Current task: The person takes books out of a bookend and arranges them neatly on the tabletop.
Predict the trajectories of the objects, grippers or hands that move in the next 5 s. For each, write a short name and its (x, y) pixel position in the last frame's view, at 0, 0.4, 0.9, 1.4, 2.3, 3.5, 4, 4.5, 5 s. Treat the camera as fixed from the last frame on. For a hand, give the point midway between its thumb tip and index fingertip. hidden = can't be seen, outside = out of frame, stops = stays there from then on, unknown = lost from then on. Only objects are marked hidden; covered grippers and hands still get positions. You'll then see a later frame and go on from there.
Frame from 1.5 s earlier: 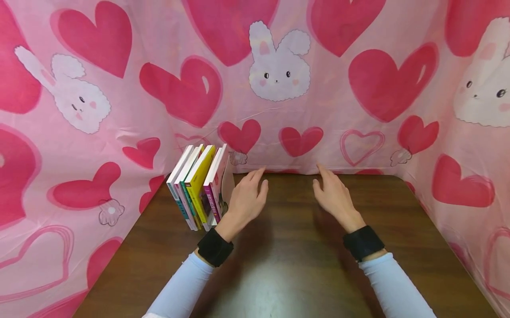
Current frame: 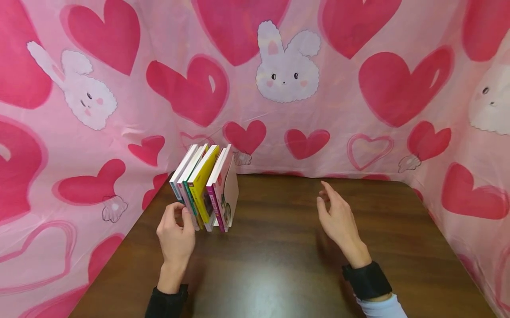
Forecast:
white and teal JINGDIAN storybook: (184, 185) (184, 185) (184, 184) (184, 184) (182, 185) (180, 191) (179, 191) (180, 192) (178, 196)

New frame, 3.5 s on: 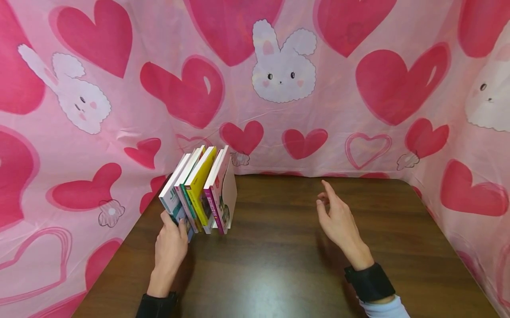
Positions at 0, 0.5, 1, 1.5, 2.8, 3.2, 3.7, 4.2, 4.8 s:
white and teal JINGDIAN storybook: (177, 194) (176, 195) (177, 196) (175, 199) (170, 208) (167, 212) (165, 216) (162, 223) (160, 231)
left hand: (173, 216) (175, 210) (178, 209) (175, 212) (166, 224) (162, 230) (159, 235) (156, 243) (152, 253)

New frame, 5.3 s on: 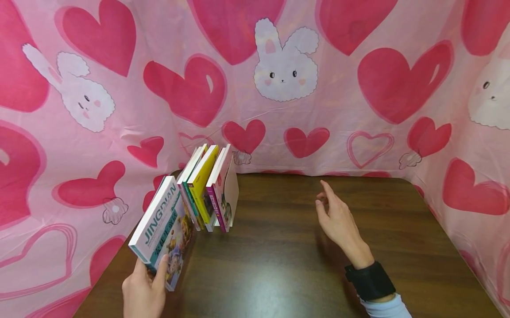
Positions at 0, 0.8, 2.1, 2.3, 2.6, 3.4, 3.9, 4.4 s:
white and teal JINGDIAN storybook: (164, 232) (175, 234) (193, 233) (196, 232) (201, 229) (214, 225) (225, 219) (231, 215)
left hand: (156, 253) (166, 255) (185, 256) (189, 253) (194, 249) (206, 246) (216, 236) (220, 230)

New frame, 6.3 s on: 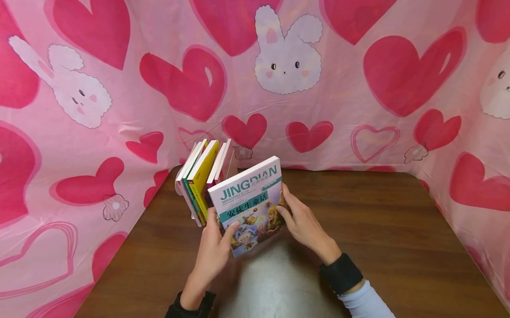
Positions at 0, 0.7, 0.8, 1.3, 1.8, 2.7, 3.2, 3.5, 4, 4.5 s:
white and teal JINGDIAN storybook: (249, 208) (257, 201) (258, 201) (263, 200) (265, 200) (272, 202) (276, 201) (277, 199) (281, 200) (287, 203)
left hand: (233, 215) (236, 206) (237, 205) (244, 200) (243, 197) (248, 192) (250, 192) (253, 191) (259, 195) (265, 197)
right hand: (279, 198) (284, 197) (285, 196) (289, 196) (291, 196) (294, 197) (298, 197) (300, 198) (303, 200) (307, 203)

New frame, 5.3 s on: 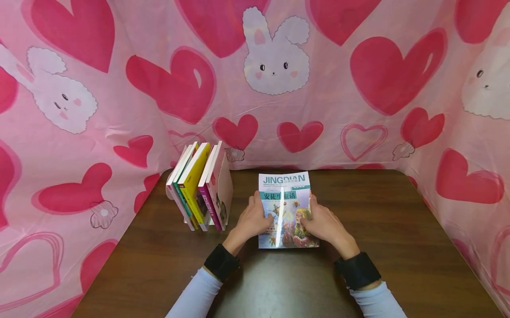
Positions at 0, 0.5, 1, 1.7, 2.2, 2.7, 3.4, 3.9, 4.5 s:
left hand: (264, 204) (267, 207) (269, 209) (270, 212) stops

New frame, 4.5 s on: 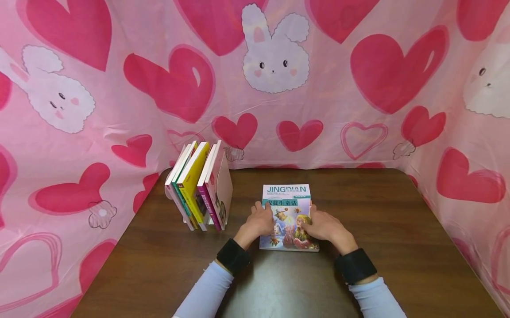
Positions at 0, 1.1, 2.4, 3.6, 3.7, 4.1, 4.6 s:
left hand: (271, 214) (255, 222) (182, 213) (183, 209) (182, 210) (180, 215) (181, 210)

